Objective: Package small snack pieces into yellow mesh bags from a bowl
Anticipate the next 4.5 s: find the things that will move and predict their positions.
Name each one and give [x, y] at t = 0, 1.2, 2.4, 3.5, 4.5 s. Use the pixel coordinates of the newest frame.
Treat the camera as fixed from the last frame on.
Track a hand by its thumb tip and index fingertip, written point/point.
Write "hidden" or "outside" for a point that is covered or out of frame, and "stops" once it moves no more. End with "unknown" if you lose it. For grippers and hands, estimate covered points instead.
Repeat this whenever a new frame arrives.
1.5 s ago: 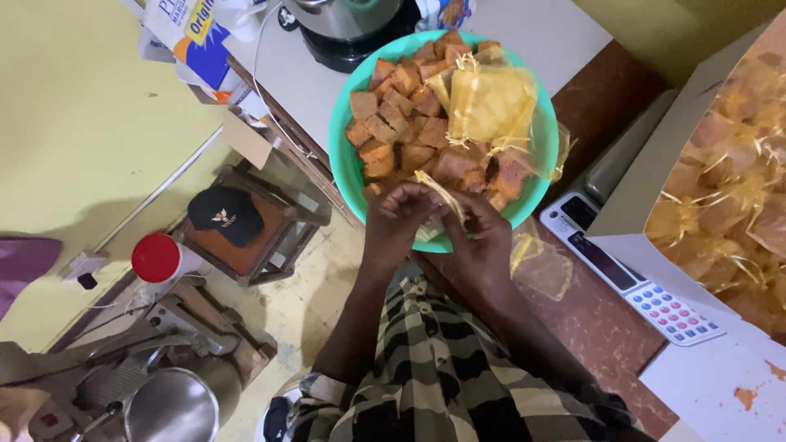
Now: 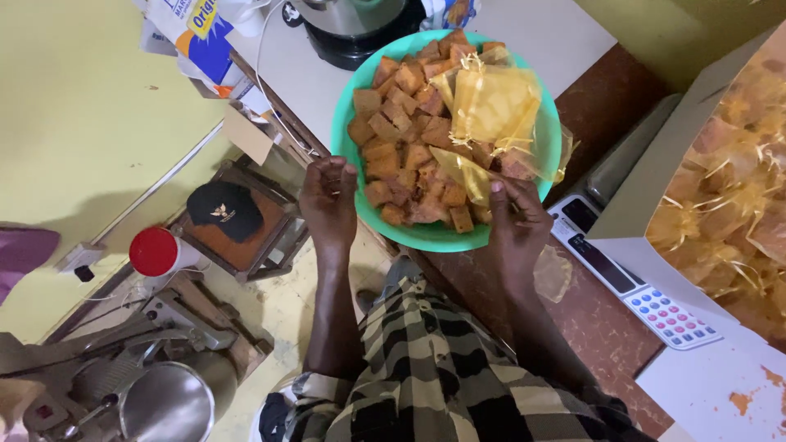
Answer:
yellow mesh drawstring bag: [467, 173] [471, 174] [429, 178] [420, 197] [439, 211]
orange-brown snack cube: [382, 128] [355, 127] [420, 198] [418, 203] [442, 180]
left hand: [352, 166]/[345, 162] [362, 141]/[341, 129] [410, 203]/[407, 173] [413, 194]/[411, 172] [428, 195]/[419, 179]
right hand: [492, 181]/[493, 172] [497, 182]/[500, 172] [440, 193]/[444, 183] [411, 213]/[420, 183] [439, 190]/[440, 172]

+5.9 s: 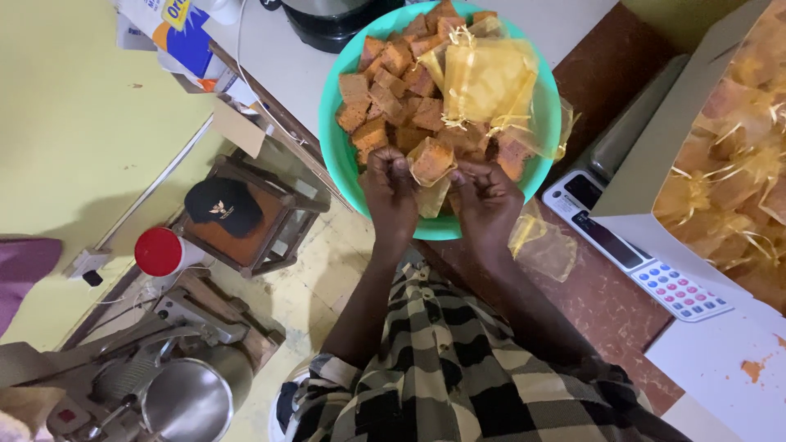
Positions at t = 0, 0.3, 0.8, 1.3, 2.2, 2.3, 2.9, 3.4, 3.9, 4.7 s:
yellow mesh drawstring bag: [431, 187] [436, 182] [435, 175] [440, 174] [436, 178] [435, 175] [437, 169] [428, 161] [428, 159] [435, 159]
orange-brown snack cube: [431, 161] [435, 153] [432, 151] [443, 150] [434, 151] [435, 151] [437, 152] [431, 150] [430, 147] [428, 140]
left hand: [392, 158]/[397, 161] [392, 153]/[399, 155] [393, 143]/[399, 146] [412, 145]/[413, 144] [401, 148]/[409, 155] [401, 148]/[409, 154] [402, 145]/[409, 148] [396, 141]/[403, 142] stops
right hand: [449, 173]/[455, 162] [459, 160]/[468, 160] [449, 159]/[458, 163] [448, 154]/[473, 148] [453, 157]/[457, 156] [456, 155]/[463, 157] [464, 148]/[470, 145] [452, 164]/[457, 146] [452, 159]/[454, 152] [466, 141]/[469, 146]

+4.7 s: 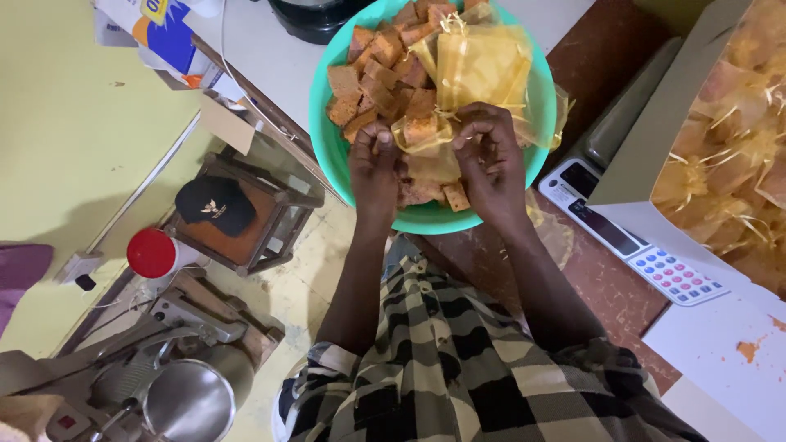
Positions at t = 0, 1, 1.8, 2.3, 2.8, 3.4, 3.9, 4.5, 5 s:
yellow mesh drawstring bag: [429, 152] [432, 147] [428, 171] [485, 171] outside hidden hidden hidden hidden
orange-brown snack cube: [421, 133] [430, 153] [428, 178] [481, 179] outside hidden hidden hidden hidden
left hand: [386, 133]/[391, 136] [361, 138]/[367, 143] [373, 141]/[381, 145] [377, 151]/[378, 151] [365, 154]/[366, 156] [357, 156]/[362, 164] [322, 194]/[335, 178] [332, 202]/[334, 205] [338, 204]/[346, 199]
right hand: [460, 133]/[463, 138] [514, 122]/[515, 128] [434, 185]/[455, 133] [455, 179]/[473, 155] outside [340, 174]/[342, 172] [594, 206]/[598, 189] [444, 94]/[473, 62] [446, 90]/[453, 81]

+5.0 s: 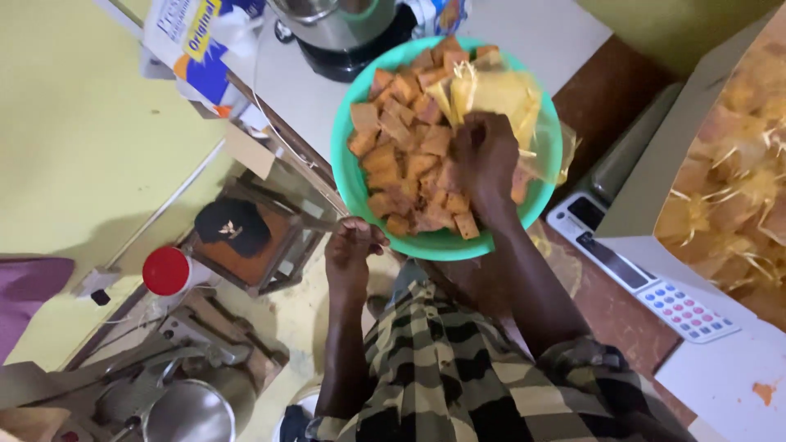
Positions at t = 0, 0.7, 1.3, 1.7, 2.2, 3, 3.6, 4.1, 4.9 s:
yellow mesh drawstring bag: [497, 108] [511, 112] [447, 154] [423, 169] [438, 172] [443, 176] [432, 186] [438, 180] [481, 183]
left hand: [357, 231]/[364, 226] [390, 211]/[388, 214] [417, 178]/[419, 176] [403, 184]/[403, 186] [406, 184]/[407, 193] [426, 195]/[427, 199] [426, 194]/[424, 203] [434, 199]/[430, 182] [401, 188]/[388, 163]
right hand: [460, 130]/[467, 123] [497, 119]/[513, 110] [429, 202]/[438, 194] [450, 184]/[445, 185] [469, 183]/[496, 159] [425, 214]/[436, 192] [450, 198]/[448, 191] [450, 206]/[449, 197] [511, 184]/[515, 182]

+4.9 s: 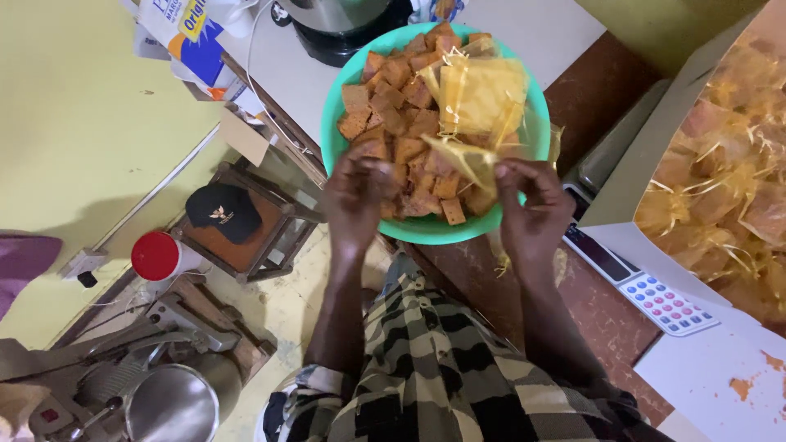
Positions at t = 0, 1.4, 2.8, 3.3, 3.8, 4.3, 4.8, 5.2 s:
yellow mesh drawstring bag: [467, 162] [439, 137] [437, 147] [436, 154] [419, 180] [423, 180] [427, 165] [425, 165]
orange-brown snack cube: hidden [429, 184] [414, 196] [414, 196] [421, 174] stops
left hand: [388, 166]/[376, 141] [423, 189]/[408, 155] [409, 178]/[400, 146] [401, 183]/[401, 176] [398, 182]/[398, 168] [394, 172]/[393, 172] [386, 160]/[383, 161] [362, 157]/[359, 161]
right hand: [496, 165]/[500, 162] [449, 164]/[450, 160] [410, 190]/[409, 186] [418, 188]/[412, 175] [438, 183]/[447, 168] [452, 171]/[452, 158] [461, 149]/[461, 148] [490, 144]/[490, 152]

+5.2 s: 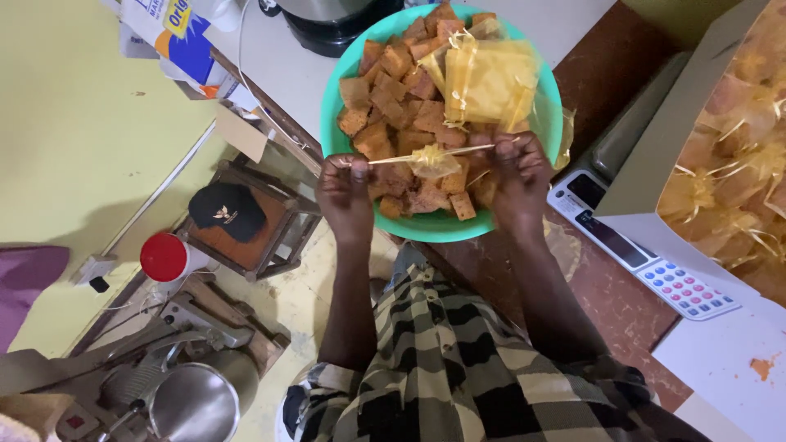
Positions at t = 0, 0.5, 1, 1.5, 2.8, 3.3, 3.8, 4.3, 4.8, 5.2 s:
yellow mesh drawstring bag: [432, 163] [433, 195] [428, 209] [470, 186] hidden hidden hidden hidden hidden hidden
orange-brown snack cube: [432, 168] [433, 200] [449, 197] [465, 193] hidden hidden hidden hidden hidden hidden
yellow mesh drawstring bag: hidden hidden [529, 129] [529, 129] [529, 129] [520, 131] [448, 174] [452, 176] [436, 161] [451, 164]
yellow mesh drawstring bag: hidden hidden hidden hidden hidden [524, 135] [455, 178] [462, 178] [509, 144] [523, 122]
left hand: [366, 159]/[363, 162] [372, 160]/[367, 164] [399, 176]/[393, 178] [358, 172]/[360, 174] [354, 171]/[354, 177] [342, 177]/[344, 184] [433, 179]/[438, 187] [436, 184]/[433, 196] [420, 167]/[419, 179] [427, 175]/[417, 180]
right hand: [501, 137]/[501, 145] [466, 149]/[463, 151] [404, 208]/[405, 192] [477, 175]/[482, 167] [510, 170]/[535, 124] [535, 149]/[537, 147] [472, 190]/[466, 188] [462, 197]/[457, 196] [498, 180]/[509, 178] [497, 168]/[515, 146]

